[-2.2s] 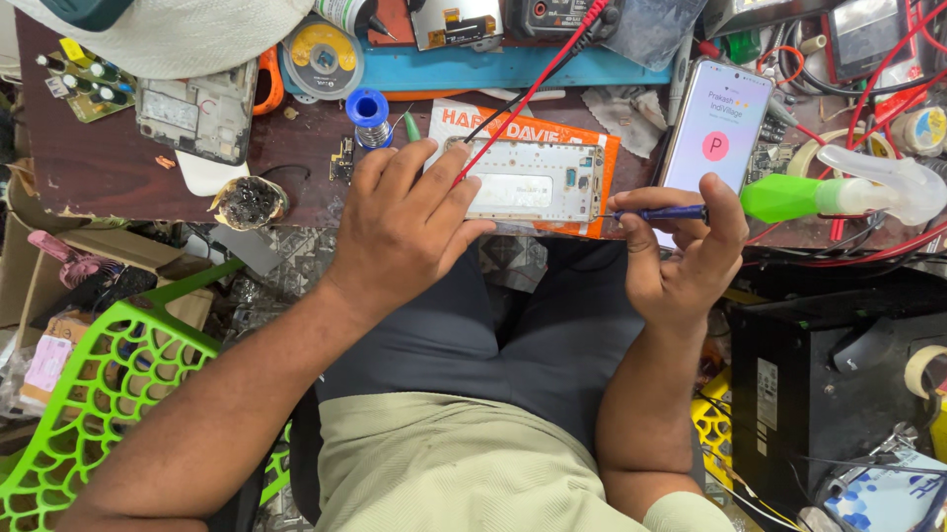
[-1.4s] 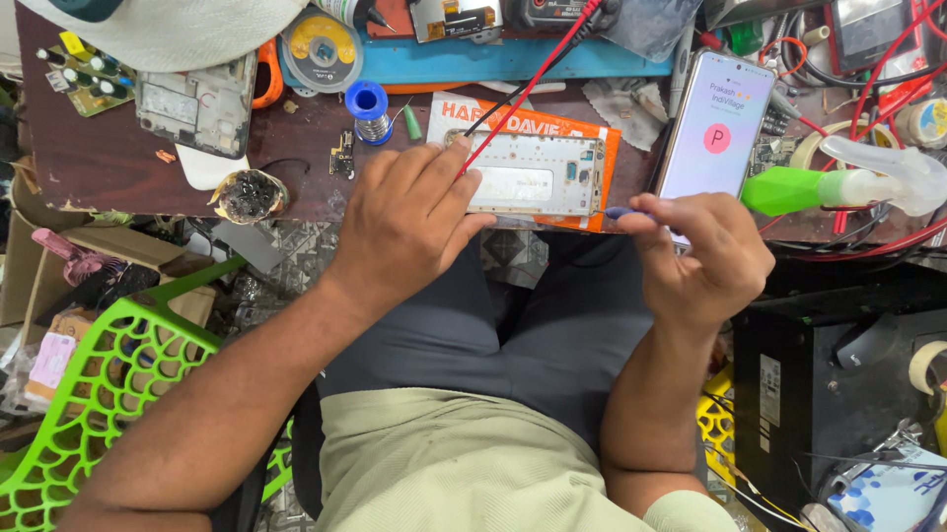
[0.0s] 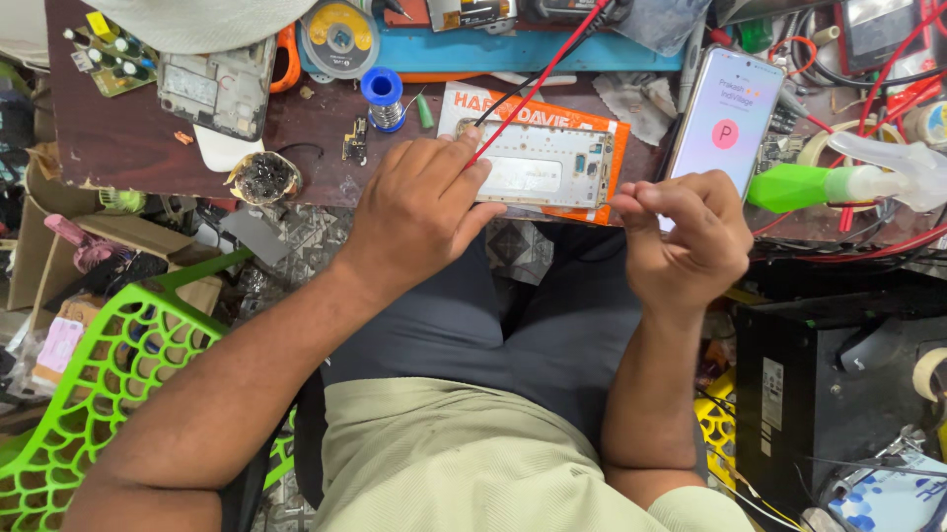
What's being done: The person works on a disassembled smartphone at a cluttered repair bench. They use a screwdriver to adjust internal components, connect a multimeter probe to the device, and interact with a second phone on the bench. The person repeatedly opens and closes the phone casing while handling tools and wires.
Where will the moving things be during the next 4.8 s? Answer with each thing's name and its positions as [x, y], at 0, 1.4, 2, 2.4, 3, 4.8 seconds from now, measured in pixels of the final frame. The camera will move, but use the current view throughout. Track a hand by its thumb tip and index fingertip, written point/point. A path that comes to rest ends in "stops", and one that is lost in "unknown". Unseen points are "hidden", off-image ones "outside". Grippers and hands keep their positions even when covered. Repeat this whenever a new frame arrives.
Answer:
blue precision screwdriver: hidden [585, 186] [573, 188] [574, 188] hidden [893, 359]
left hand: [496, 215]/[483, 165] outside outside outside outside [477, 175]/[474, 166]
right hand: [620, 190]/[651, 187] [518, 211]/[532, 175] [509, 210]/[524, 174] [509, 210]/[522, 174] [718, 225]/[703, 174] [903, 281]/outside

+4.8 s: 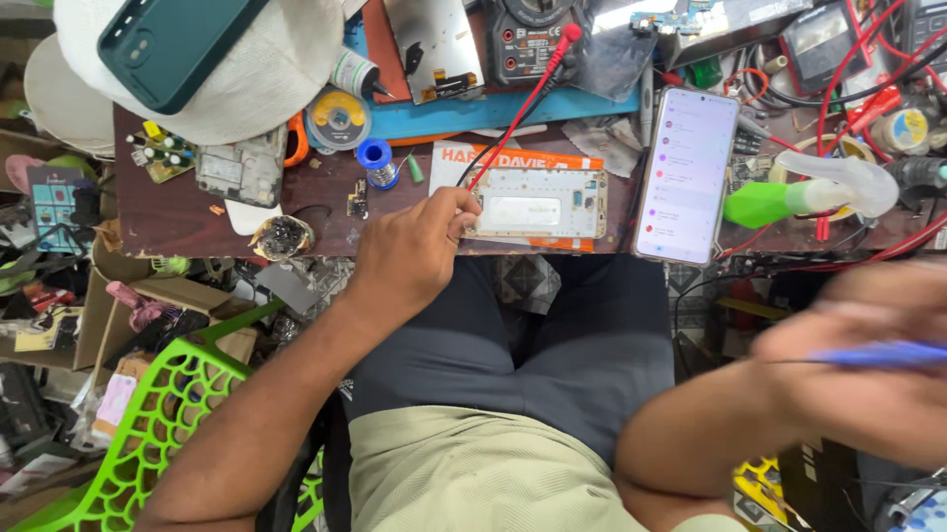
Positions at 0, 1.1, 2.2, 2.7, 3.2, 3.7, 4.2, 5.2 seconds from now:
blue precision screwdriver: [876, 356] [562, 244] [550, 226] [543, 224] [514, 230] [500, 227] [520, 228] [504, 228]
left hand: [472, 214]/[469, 207] [508, 240]/[486, 232] [510, 267]/[489, 204] [517, 259]/[483, 217] [521, 253]/[479, 221] [515, 246]/[487, 212] [515, 246]/[498, 209] [495, 240]/[493, 211]
right hand: [872, 279]/outside [578, 245]/[616, 233] [540, 231]/[587, 195] [532, 230]/[575, 192] [518, 228]/[521, 208] [505, 226]/[509, 210] [490, 236]/[516, 205] [499, 236]/[485, 233]

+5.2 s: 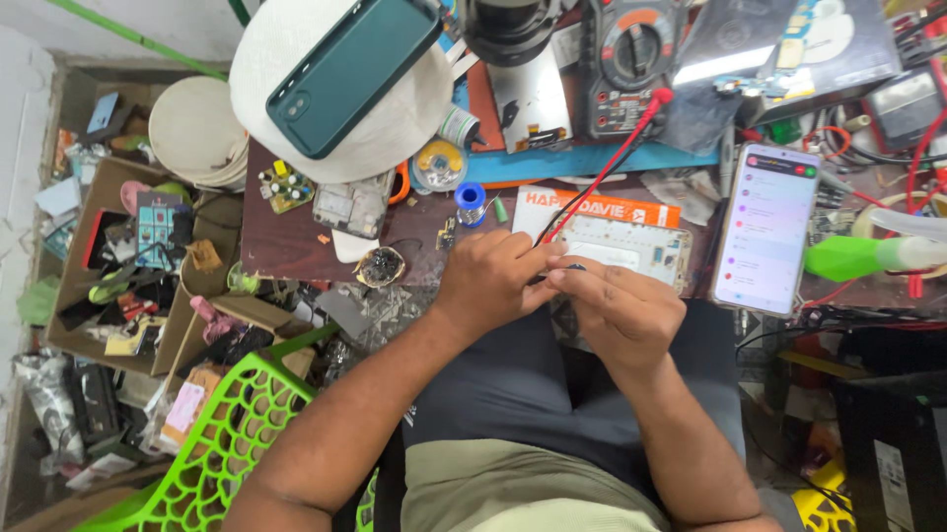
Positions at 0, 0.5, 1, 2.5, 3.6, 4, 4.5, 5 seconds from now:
blue precision screwdriver: [577, 267] [855, 314] outside hidden [794, 280] [872, 284] [649, 242] [698, 269]
left hand: [560, 278]/[561, 250] [540, 261]/[520, 259] [536, 277]/[521, 243] [558, 284]/[540, 248] [553, 283]/[534, 248] [558, 271]/[542, 240] [528, 197]/[525, 193] [512, 90]/[513, 92]
right hand: [570, 274]/[559, 271] [538, 283]/[530, 274] outside [807, 215]/[853, 140] [798, 298]/[792, 215] [837, 258]/[835, 217] [649, 267]/[656, 208] [690, 290]/[713, 247]

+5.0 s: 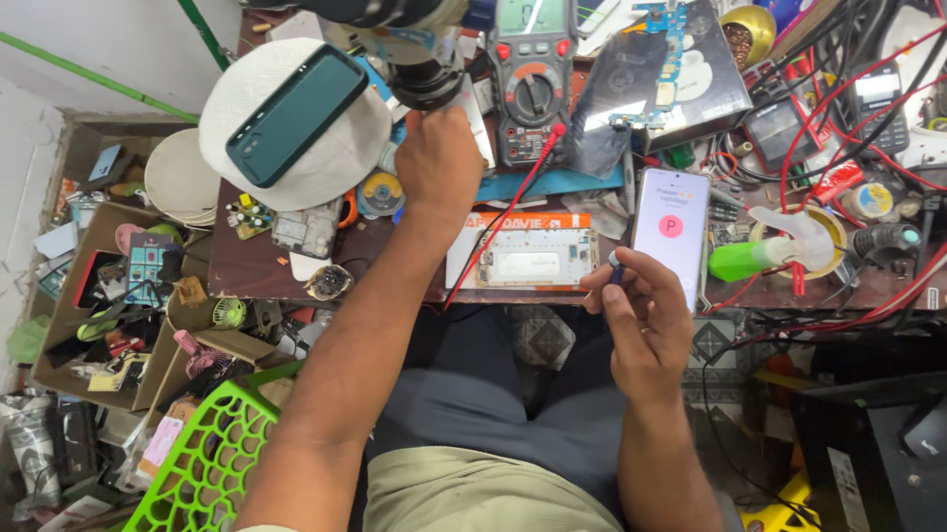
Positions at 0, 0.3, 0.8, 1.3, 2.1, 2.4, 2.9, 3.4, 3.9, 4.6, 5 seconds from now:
blue precision screwdriver: [616, 272] [675, 289] [693, 304] [702, 305] [709, 285] [724, 286] [547, 337] [576, 325] [564, 323] [556, 315] [536, 305]
left hand: [458, 127]/[460, 129] [447, 116]/[451, 119] [450, 120]/[444, 126] [443, 120]/[442, 122] [466, 187]/[451, 194] [486, 301]/[483, 299] [504, 319]/[490, 312] [519, 326]/[502, 315] [513, 324]/[497, 314] [506, 321]/[496, 312] [495, 316]/[489, 308]
right hand: [612, 292]/[625, 252] [668, 304]/[698, 271] [689, 321]/[729, 291] [700, 318]/[737, 293] [696, 292]/[747, 274] [710, 283]/[829, 273] [550, 342]/[614, 335] [580, 334]/[652, 320] [571, 334]/[638, 317] [564, 326]/[607, 298] [524, 322]/[574, 290]

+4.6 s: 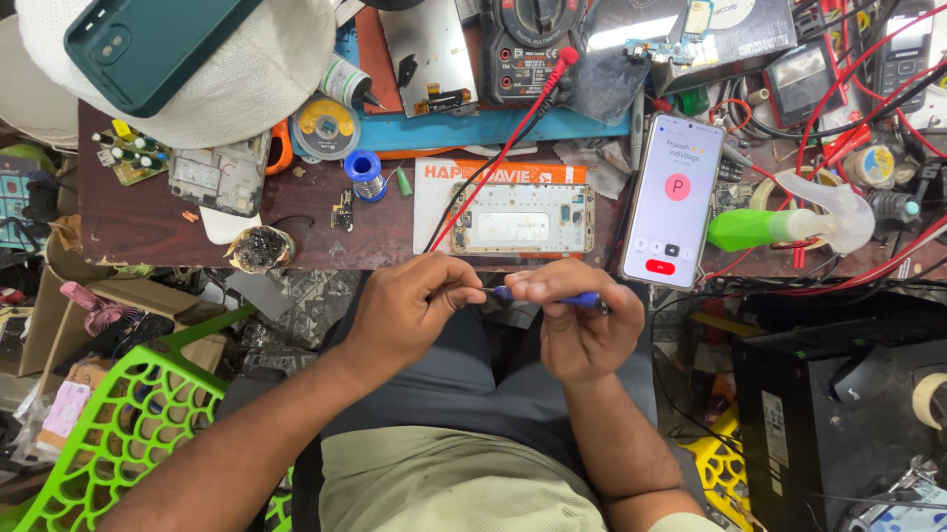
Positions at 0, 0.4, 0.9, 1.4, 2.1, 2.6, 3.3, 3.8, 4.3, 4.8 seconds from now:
blue precision screwdriver: [547, 297] [524, 286] [527, 284] [689, 190] [656, 176] [646, 167] [621, 186] [639, 187] [632, 189] [569, 268]
left hand: [481, 294]/[469, 283] [469, 288]/[460, 278] [479, 296]/[467, 277] [489, 296]/[463, 247] [485, 293]/[469, 246] [484, 285]/[461, 254] [470, 271]/[447, 265] [477, 273]/[452, 270] [480, 272]/[455, 268] [477, 270]/[468, 253]
right hand: [552, 307]/[612, 283] [506, 300]/[576, 275] [502, 297]/[569, 264] [650, 192]/[763, 172] [621, 185]/[689, 152] [616, 176]/[669, 135] [617, 181]/[644, 153] [610, 181]/[640, 159] [621, 174]/[642, 157] [578, 250]/[585, 222]

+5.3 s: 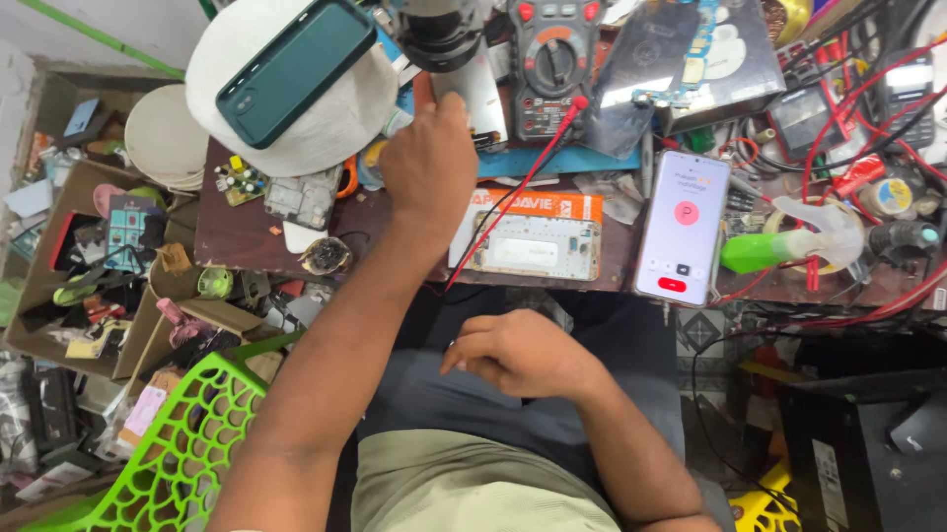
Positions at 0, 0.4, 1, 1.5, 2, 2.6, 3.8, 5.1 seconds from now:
blue precision screwdriver: [451, 346] [445, 339] [473, 330] [591, 293] [583, 329] [607, 355] [563, 317] [555, 207]
left hand: [462, 116]/[452, 117] [441, 102]/[441, 107] [459, 272]/[452, 265] [512, 310]/[498, 298] [513, 326]/[499, 316] [514, 336]/[496, 328] [497, 323]/[492, 319] [462, 257]/[478, 234]
right hand: [467, 370]/[449, 371] [459, 363]/[439, 366] [489, 358]/[471, 350] [618, 301]/[663, 279] [610, 348]/[654, 329] [618, 374]/[663, 374] [542, 318]/[604, 302] [540, 217]/[588, 173]

